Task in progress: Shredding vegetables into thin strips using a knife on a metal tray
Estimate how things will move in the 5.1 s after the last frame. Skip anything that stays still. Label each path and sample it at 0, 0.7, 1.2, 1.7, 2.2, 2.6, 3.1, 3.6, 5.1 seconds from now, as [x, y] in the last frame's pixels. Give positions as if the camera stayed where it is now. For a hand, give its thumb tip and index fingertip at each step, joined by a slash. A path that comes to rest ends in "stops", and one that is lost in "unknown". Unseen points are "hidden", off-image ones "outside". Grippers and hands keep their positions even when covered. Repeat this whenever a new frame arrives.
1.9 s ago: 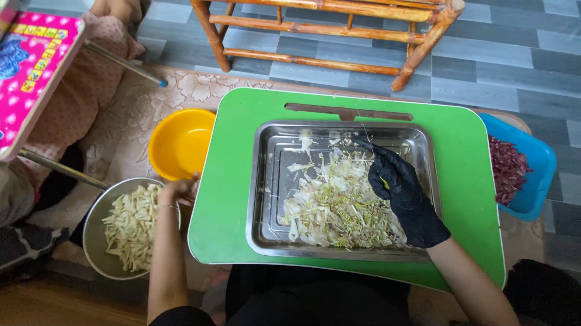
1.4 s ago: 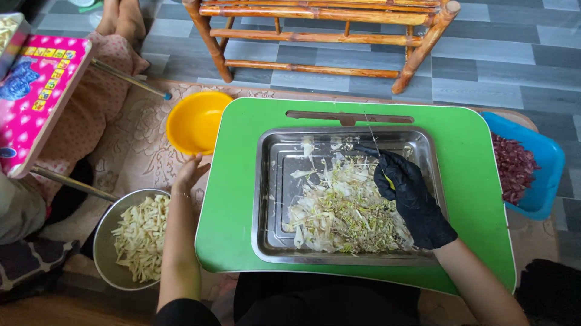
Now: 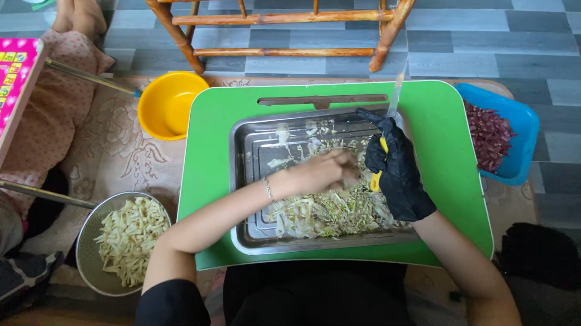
yellow-handled knife: [389, 125] [389, 125] [389, 125] [362, 138] [340, 143] [337, 145] [329, 146] [324, 145] [343, 137]
left hand: [341, 192]/[356, 180] [314, 192]/[316, 194] [302, 200]/[304, 196] [328, 159]/[335, 151] [318, 149]/[327, 141] [324, 145]/[330, 149] [325, 147]/[330, 151] [325, 154]/[331, 157] [319, 142]/[324, 140]
right hand: [391, 121]/[365, 122] [388, 117]/[382, 150] [389, 121]/[384, 153] [371, 128]/[362, 159] [353, 153]/[338, 142] [350, 158]/[334, 143] [346, 163]/[333, 145] [343, 163]/[332, 148] [351, 156]/[346, 138]

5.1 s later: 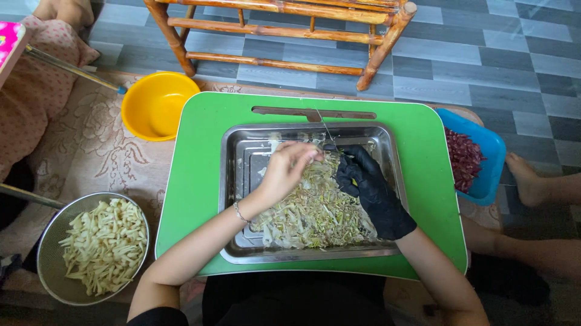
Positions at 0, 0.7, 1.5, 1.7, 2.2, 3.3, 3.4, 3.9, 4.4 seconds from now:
yellow-handled knife: [337, 149] [327, 162] stops
left hand: [316, 154]/[320, 151] [312, 145]/[316, 143] [322, 159]/[323, 147] [321, 158]/[323, 147] [325, 163]/[328, 159] [319, 159]/[324, 153] [320, 158]/[324, 153] [322, 164]/[325, 162] [315, 164]/[323, 157]
right hand: [344, 169]/[340, 151] [337, 179]/[330, 151] [348, 161]/[335, 163] [345, 168]/[333, 162] [346, 170]/[335, 156] [342, 178]/[331, 153] [336, 181]/[330, 149] [336, 177]/[331, 159] [337, 170]/[333, 157]

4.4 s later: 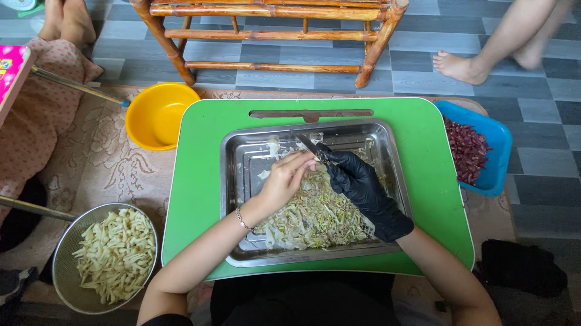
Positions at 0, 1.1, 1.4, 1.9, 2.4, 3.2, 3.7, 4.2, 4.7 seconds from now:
yellow-handled knife: [326, 160] [323, 162] [337, 153] [332, 152] [339, 152] [323, 165] stops
small pale vegetable stalk: [316, 159] [312, 160] [301, 145] [284, 127] [265, 108] [311, 164] [312, 170] stops
left hand: [310, 165]/[318, 158] [310, 159]/[308, 169] [299, 148]/[302, 147] [144, 136]/[135, 136] [254, 110]/[270, 111] [313, 160]/[318, 163] [312, 165]/[315, 172] [313, 169]/[314, 180] [316, 172]/[315, 182]
right hand: [334, 170]/[329, 158] [331, 177]/[323, 155] [352, 167]/[338, 153] [350, 159]/[334, 152] [351, 151]/[346, 163] [338, 176]/[321, 162] [325, 178]/[318, 159] [328, 183]/[323, 161] [325, 176]/[323, 161]

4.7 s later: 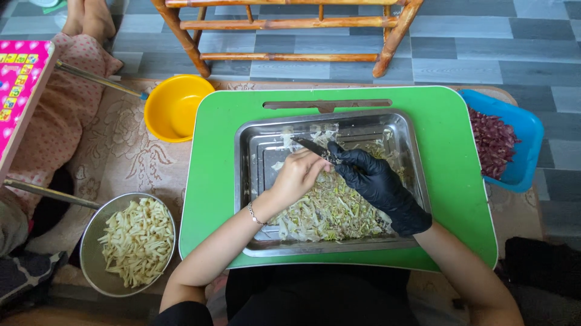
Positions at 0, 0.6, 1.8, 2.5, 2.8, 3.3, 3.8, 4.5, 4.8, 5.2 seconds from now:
yellow-handled knife: [331, 158] [330, 159] [332, 166] [332, 165] [332, 164] [333, 162] [333, 162] [336, 154] [342, 145] [351, 136]
small pale vegetable stalk: [327, 164] [323, 163] [321, 167] [322, 164] [325, 167] [326, 164] [327, 166] [327, 155] [295, 134] hidden
left hand: [328, 162]/[327, 173] [322, 164]/[322, 168] [321, 163]/[323, 167] [321, 164]/[327, 165] [322, 166]/[330, 167] [323, 159]/[329, 173] [327, 161]/[326, 178] [329, 159]/[332, 161] [294, 134]/[294, 131] [97, 206]/[95, 213]
right hand: [338, 168]/[335, 151] [332, 168]/[330, 156] [340, 177]/[329, 154] [343, 177]/[331, 153] [343, 172]/[333, 151] [343, 173]/[332, 145] [343, 170]/[337, 154] [347, 168]/[339, 147] [354, 164]/[348, 133] [360, 154]/[350, 126]

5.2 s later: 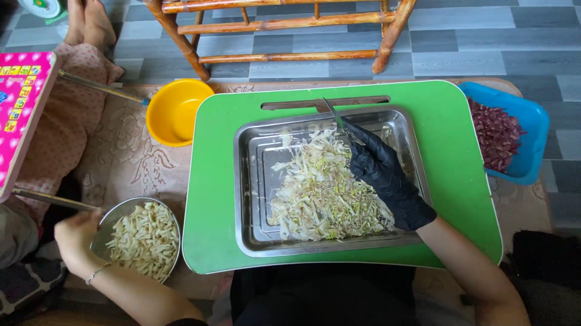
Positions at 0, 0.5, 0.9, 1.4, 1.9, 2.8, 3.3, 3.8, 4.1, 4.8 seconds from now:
yellow-handled knife: [346, 132] [364, 131] [371, 129] [354, 140] [333, 154] [329, 163] [329, 164] stops
small pale vegetable stalk: hidden hidden hidden [322, 182] [320, 153] [314, 162] [316, 165] [317, 166] [320, 168] [319, 171]
left hand: [101, 211]/[100, 218] [134, 161]/[132, 152] [302, 213]/[295, 209] [318, 190]/[314, 187] [324, 156]/[318, 153] [320, 160]/[319, 163] [323, 160]/[323, 166] [321, 161]/[322, 168] [323, 164]/[321, 173] [322, 165]/[318, 174]
right hand: [355, 150]/[345, 122] [369, 143]/[357, 116] [377, 138]/[365, 126] [356, 155]/[353, 127] [335, 166]/[328, 137] [330, 173]/[325, 145] [331, 173]/[327, 145] [334, 174]/[329, 148] [328, 174]/[321, 147] [320, 174]/[317, 154]

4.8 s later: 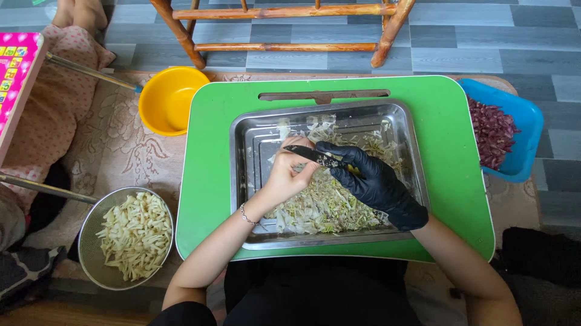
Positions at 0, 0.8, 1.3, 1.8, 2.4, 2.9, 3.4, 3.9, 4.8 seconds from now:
yellow-handled knife: [330, 162] [344, 153] [331, 160] [329, 161] [330, 161] [330, 158] [333, 151] [329, 159] [331, 156]
left hand: [325, 159]/[320, 168] [328, 162]/[332, 164] [322, 158]/[321, 165] [320, 162]/[320, 167] [324, 160]/[327, 159] [326, 160]/[329, 158] [329, 159]/[334, 156] [328, 162]/[325, 158] [329, 159]/[326, 156]
right hand: [323, 167]/[320, 147] [352, 151]/[346, 153] [337, 162]/[331, 144] [329, 166]/[325, 151] [332, 168]/[326, 140] [341, 165]/[328, 138] [346, 160]/[336, 134] [336, 170]/[325, 143] [348, 159]/[328, 149]

